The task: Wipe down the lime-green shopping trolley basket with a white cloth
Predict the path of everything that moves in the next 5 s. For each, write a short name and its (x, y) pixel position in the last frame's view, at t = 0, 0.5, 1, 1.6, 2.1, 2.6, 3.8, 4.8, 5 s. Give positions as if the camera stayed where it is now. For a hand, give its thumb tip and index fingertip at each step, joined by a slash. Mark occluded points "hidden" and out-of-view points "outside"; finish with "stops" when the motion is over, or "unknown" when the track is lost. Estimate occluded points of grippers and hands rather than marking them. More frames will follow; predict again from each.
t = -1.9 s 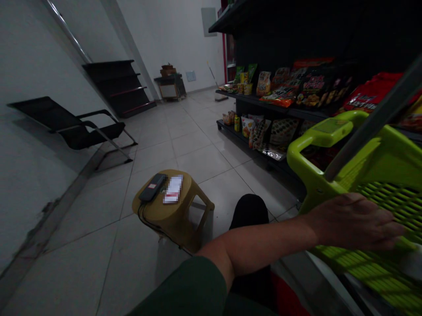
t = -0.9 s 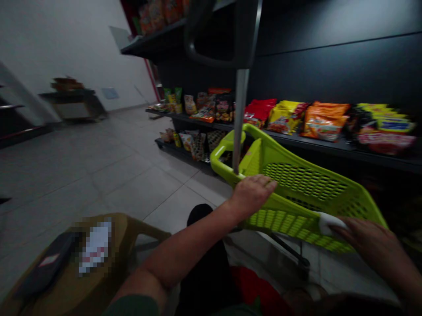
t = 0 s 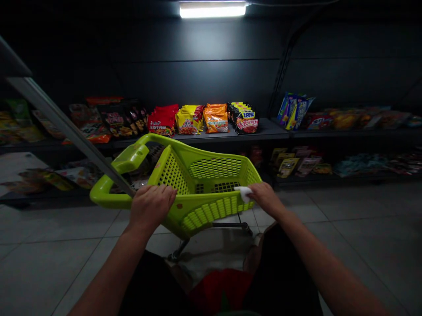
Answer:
lime-green shopping trolley: (194, 184) (201, 180) (202, 180) (200, 182) (208, 175) (208, 175) (203, 177) stops
white cloth: (244, 193) (187, 194) (241, 191) (255, 183) (213, 201) (198, 220) (248, 185) (255, 190) (236, 197)
left hand: (173, 192)/(169, 199) (182, 184)/(178, 190) (185, 181)/(179, 188) (187, 194)/(184, 197) (204, 189)/(204, 189) (209, 184)/(203, 185) (203, 186)/(194, 190) stops
right hand: (247, 194)/(246, 192) (188, 197)/(188, 189) (244, 192)/(241, 188) (255, 190)/(253, 182) (211, 209)/(206, 202) (205, 228)/(200, 222) (253, 189)/(255, 184) (257, 191)/(260, 190) (235, 198)/(239, 195)

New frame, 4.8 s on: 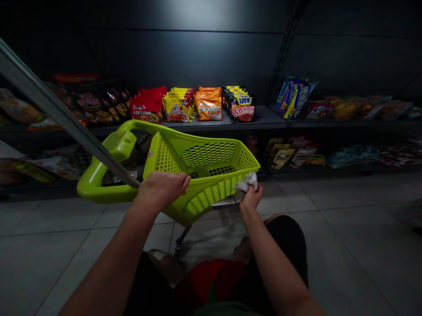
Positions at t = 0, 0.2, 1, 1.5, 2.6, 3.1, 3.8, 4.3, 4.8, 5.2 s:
white cloth: (247, 183) (227, 190) (213, 202) (207, 212) (206, 214) (200, 212) (189, 208) (186, 205) (234, 166) (223, 182)
left hand: (188, 180)/(178, 185) (188, 180)/(179, 185) (185, 180)/(175, 185) (185, 181)/(175, 185) (184, 178)/(174, 183) (185, 179)/(176, 184) (184, 177)/(175, 182) (183, 181)/(176, 185) (173, 180)/(163, 184) (166, 182)/(156, 186)
right hand: (249, 185)/(253, 183) (226, 192)/(231, 189) (217, 199)/(219, 196) (209, 206)/(212, 204) (206, 211)/(208, 209) unknown

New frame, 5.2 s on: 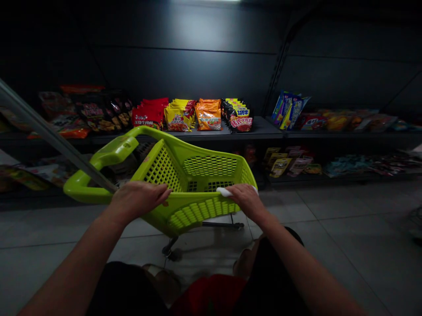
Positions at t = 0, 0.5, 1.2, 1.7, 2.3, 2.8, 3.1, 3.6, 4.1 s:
lime-green shopping trolley: (181, 181) (172, 186) (160, 197) (168, 191) (177, 189) (178, 187) stops
white cloth: (224, 191) (226, 214) (232, 196) (242, 198) (223, 261) (224, 260) (237, 213) (235, 217) (236, 217)
left hand: (168, 192)/(157, 195) (184, 198)/(176, 204) (165, 217)/(157, 225) (226, 216)/(226, 210) (233, 218)/(232, 209) (234, 221)/(231, 209) stops
right hand: (229, 197)/(226, 190) (225, 219)/(222, 213) (232, 211)/(228, 203) (249, 204)/(246, 200) (228, 245)/(227, 231) (230, 236)/(230, 225) (240, 207)/(241, 203) (239, 211)/(238, 208) (239, 213)/(238, 208)

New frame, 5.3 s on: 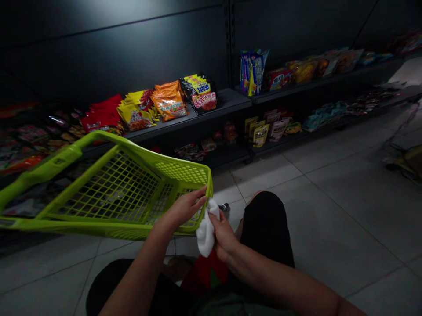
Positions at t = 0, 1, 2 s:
lime-green shopping trolley: (131, 190) (130, 200) (166, 206)
white cloth: (207, 228) (199, 165) (204, 190)
left hand: (206, 198)/(208, 188) (209, 225)/(212, 201) (192, 278)/(206, 246)
right hand: (207, 212)/(211, 206) (202, 170)/(196, 165) (214, 196)/(199, 192)

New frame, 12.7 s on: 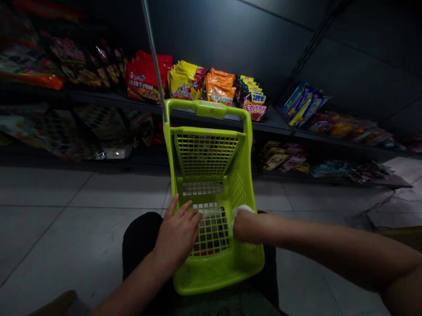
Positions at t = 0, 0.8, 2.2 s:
lime-green shopping trolley: (211, 197) (212, 188) (211, 177)
white cloth: (240, 213) (198, 129) (213, 95)
left hand: (197, 222)/(204, 217) (190, 223)/(199, 223) (199, 150)/(180, 148)
right hand: (248, 231)/(245, 241) (209, 133)/(204, 131) (220, 104)/(213, 94)

